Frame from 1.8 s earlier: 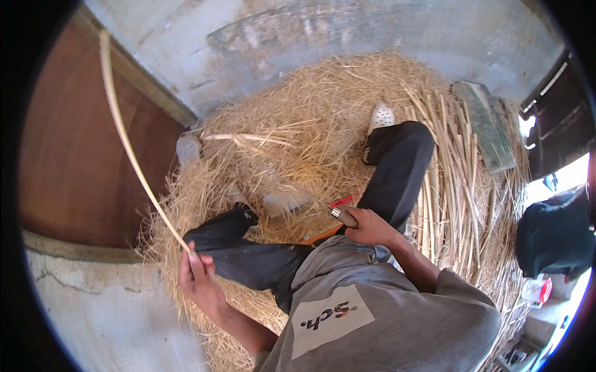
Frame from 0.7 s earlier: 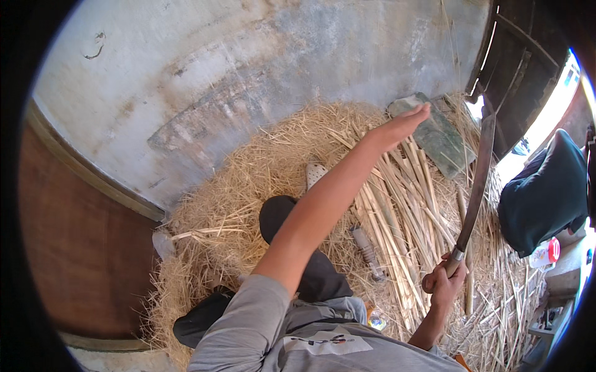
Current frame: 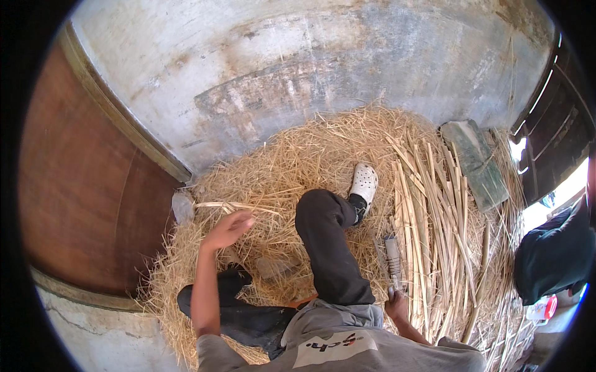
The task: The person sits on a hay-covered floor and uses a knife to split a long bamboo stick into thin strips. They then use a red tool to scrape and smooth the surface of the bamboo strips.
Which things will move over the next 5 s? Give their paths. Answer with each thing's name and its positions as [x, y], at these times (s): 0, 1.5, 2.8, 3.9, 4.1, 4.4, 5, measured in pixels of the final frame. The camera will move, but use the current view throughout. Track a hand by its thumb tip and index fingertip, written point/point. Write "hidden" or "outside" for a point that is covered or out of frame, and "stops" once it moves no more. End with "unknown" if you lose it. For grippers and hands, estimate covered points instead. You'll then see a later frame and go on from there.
wide bamboo strip with nodes: hidden [432, 231] [376, 159] [254, 156] [263, 169] [191, 145] [132, 188]
left hand: [252, 222]/[250, 211] [186, 286]/[192, 287] [200, 282]/[201, 281] [185, 131]/[194, 128] [188, 132]/[193, 129] [112, 128]/[113, 126] [60, 167]/[62, 162]
right hand: [390, 298]/[394, 292] [435, 268]/[434, 270] [406, 265]/[405, 267] [386, 250]/[386, 253] [412, 252]/[411, 260] [383, 275]/[391, 273] [382, 300]/[387, 297]

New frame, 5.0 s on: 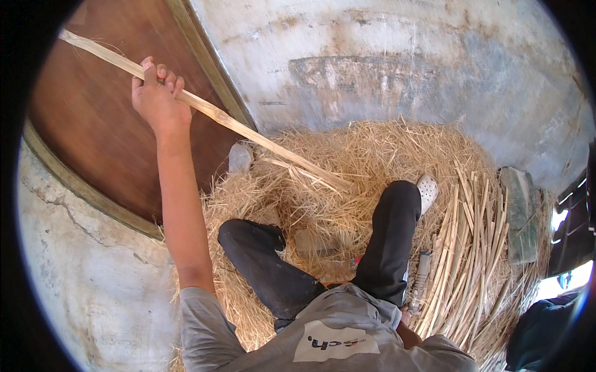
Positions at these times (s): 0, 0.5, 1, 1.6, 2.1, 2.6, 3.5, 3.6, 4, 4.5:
long machete knife: hidden hidden [448, 216] [280, 220] [271, 219] [283, 229] [286, 229] [288, 233] [250, 210] [268, 218]
wide bamboo strip with nodes: [216, 114] [224, 143] [240, 138] [235, 158] [233, 158] [231, 158] [217, 163] [218, 164] [224, 161] [219, 151]
left hand: [151, 60]/[154, 58] [195, 107]/[198, 106] [207, 87]/[221, 99] [200, 107]/[214, 124] [204, 109]/[218, 121] [201, 111]/[213, 124] [183, 117]/[194, 127] [184, 117]/[196, 128] [191, 115]/[204, 124] [162, 85]/[195, 86]
right hand: [393, 311]/[397, 311] [407, 310]/[406, 312] [413, 269]/[412, 266] [281, 271]/[284, 263] [288, 271]/[292, 258] [291, 267]/[294, 256] [290, 262]/[293, 253] [290, 263]/[293, 254] [275, 256]/[281, 247] [298, 272]/[303, 263]

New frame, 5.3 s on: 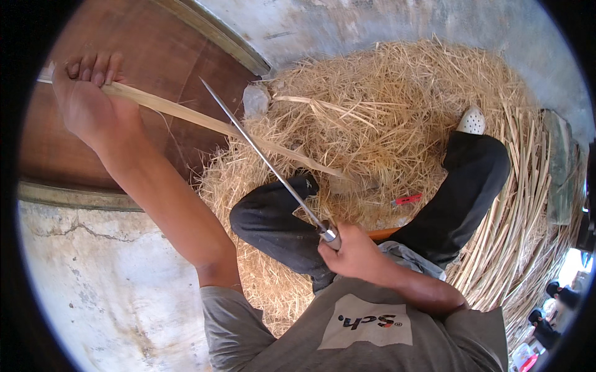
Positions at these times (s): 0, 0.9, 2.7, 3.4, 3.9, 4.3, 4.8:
long machete knife: [277, 174] [256, 187] [304, 187] [327, 190] [323, 192] [350, 187] [367, 187]
wide bamboo strip with nodes: [203, 120] [205, 150] [214, 168] [218, 188] [222, 199] [228, 194] [220, 191]
left hand: [64, 64]/[78, 70] [52, 104]/[59, 110] [64, 136]/[72, 148] [60, 158]/[74, 172] [57, 179]/[70, 194] [60, 177]/[74, 191] [59, 177]/[73, 190]
right hand: [321, 245]/[328, 229] [316, 253]/[319, 240] [332, 214]/[332, 208] [364, 215]/[365, 213] [361, 213]/[359, 208] [377, 208]/[376, 206] [385, 210]/[389, 211]

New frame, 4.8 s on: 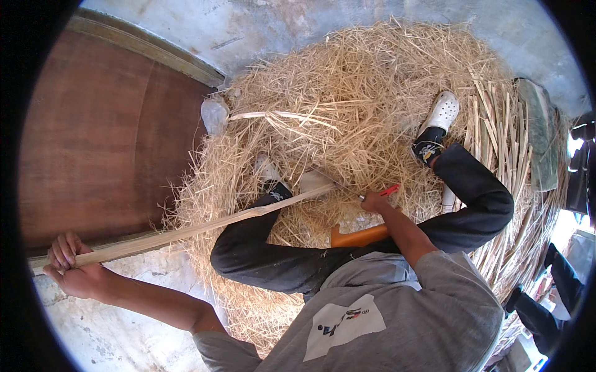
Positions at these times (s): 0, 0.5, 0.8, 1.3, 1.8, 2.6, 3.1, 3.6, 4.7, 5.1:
long machete knife: [341, 185] [313, 198] [348, 189] [347, 186] [328, 149] [353, 127] [321, 170] [288, 206] [320, 192] [330, 187]
wide bamboo strip with nodes: [191, 232] [185, 237] [184, 235] [151, 218] [114, 189] [148, 275] [177, 251] [172, 245] [171, 235] [167, 215]
left hand: [46, 261]/[62, 269] [50, 279]/[65, 278] [52, 269]/[66, 276] [160, 206]/[177, 193] [108, 188]/[121, 163] [154, 270]/[151, 272] [217, 232]/[206, 236] [219, 225]/[207, 229] [218, 220]/[207, 222] [220, 209]/[209, 210]
right hand: [363, 206]/[367, 206] [350, 206]/[350, 203] [368, 203]/[370, 202] [372, 195]/[374, 192] [368, 185]/[372, 183] [362, 179]/[368, 179] [347, 202]/[352, 201] [321, 224]/[324, 222] [334, 213]/[337, 210] [343, 208]/[345, 205]

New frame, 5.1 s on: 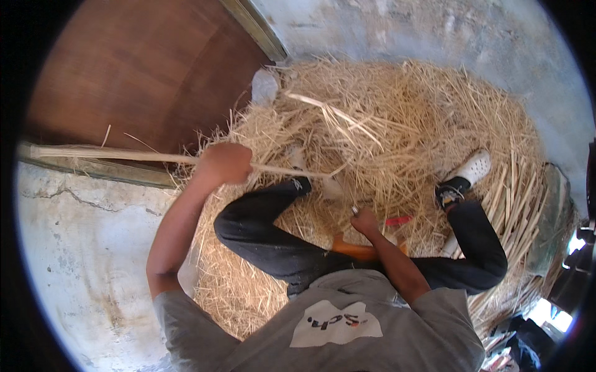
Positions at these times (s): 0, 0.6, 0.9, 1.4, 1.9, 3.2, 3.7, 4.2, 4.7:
long machete knife: [348, 195] [351, 198] [352, 195] [358, 199] [312, 186] [346, 196] [361, 191] [281, 233] [224, 295]
wide bamboo strip with nodes: [194, 160] [196, 152] [200, 147] [200, 149] [197, 161] [196, 177] [168, 168] [92, 199] [98, 293]
left hand: [250, 175]/[238, 172] [251, 166]/[244, 161] [255, 162]/[245, 157] [248, 163]/[240, 157] [247, 171]/[236, 166] [243, 182]/[232, 177] [171, 170]/[167, 167] [93, 201]/[99, 182] [91, 292]/[89, 272]
right hand: [353, 219]/[356, 217] [356, 219]/[359, 221] [357, 220]/[360, 220] [366, 224]/[368, 223] [333, 216]/[336, 216] [351, 218]/[355, 217] [371, 213]/[374, 212] [322, 282]/[326, 274] [253, 307]/[254, 301]

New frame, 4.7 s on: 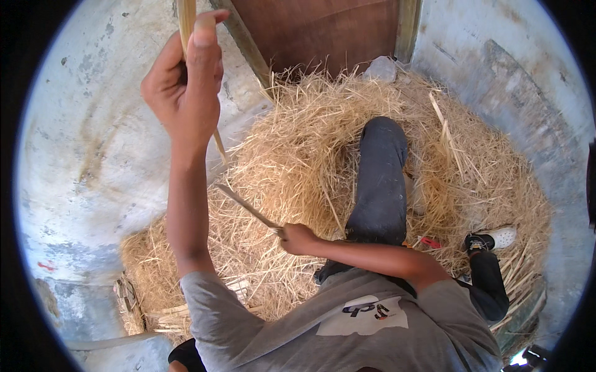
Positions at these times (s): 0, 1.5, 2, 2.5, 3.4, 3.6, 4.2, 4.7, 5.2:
wide bamboo strip with nodes: [191, 51] [477, 140] [475, 154] [491, 161] [481, 144] [483, 145] [479, 152] [474, 159] [465, 175]
red utility cutter: [430, 243] [418, 245] [435, 234] [517, 152] [529, 147] [529, 155] [501, 166] [493, 170] [547, 169]
left hand: [200, 30]/[219, 19] [481, 138]/[480, 138] [472, 166]/[472, 158] [485, 180]/[486, 164] [473, 160]/[474, 146] [476, 159]/[477, 146] [476, 168]/[475, 151] [472, 177]/[471, 159] [457, 195]/[457, 181]
right hand: [282, 244]/[284, 239] [420, 247]/[420, 245] [438, 241]/[440, 241] [513, 165]/[506, 169] [518, 154]/[525, 154] [518, 161]/[524, 156] [487, 168]/[489, 153] [483, 170]/[486, 163] [539, 159]/[536, 158]

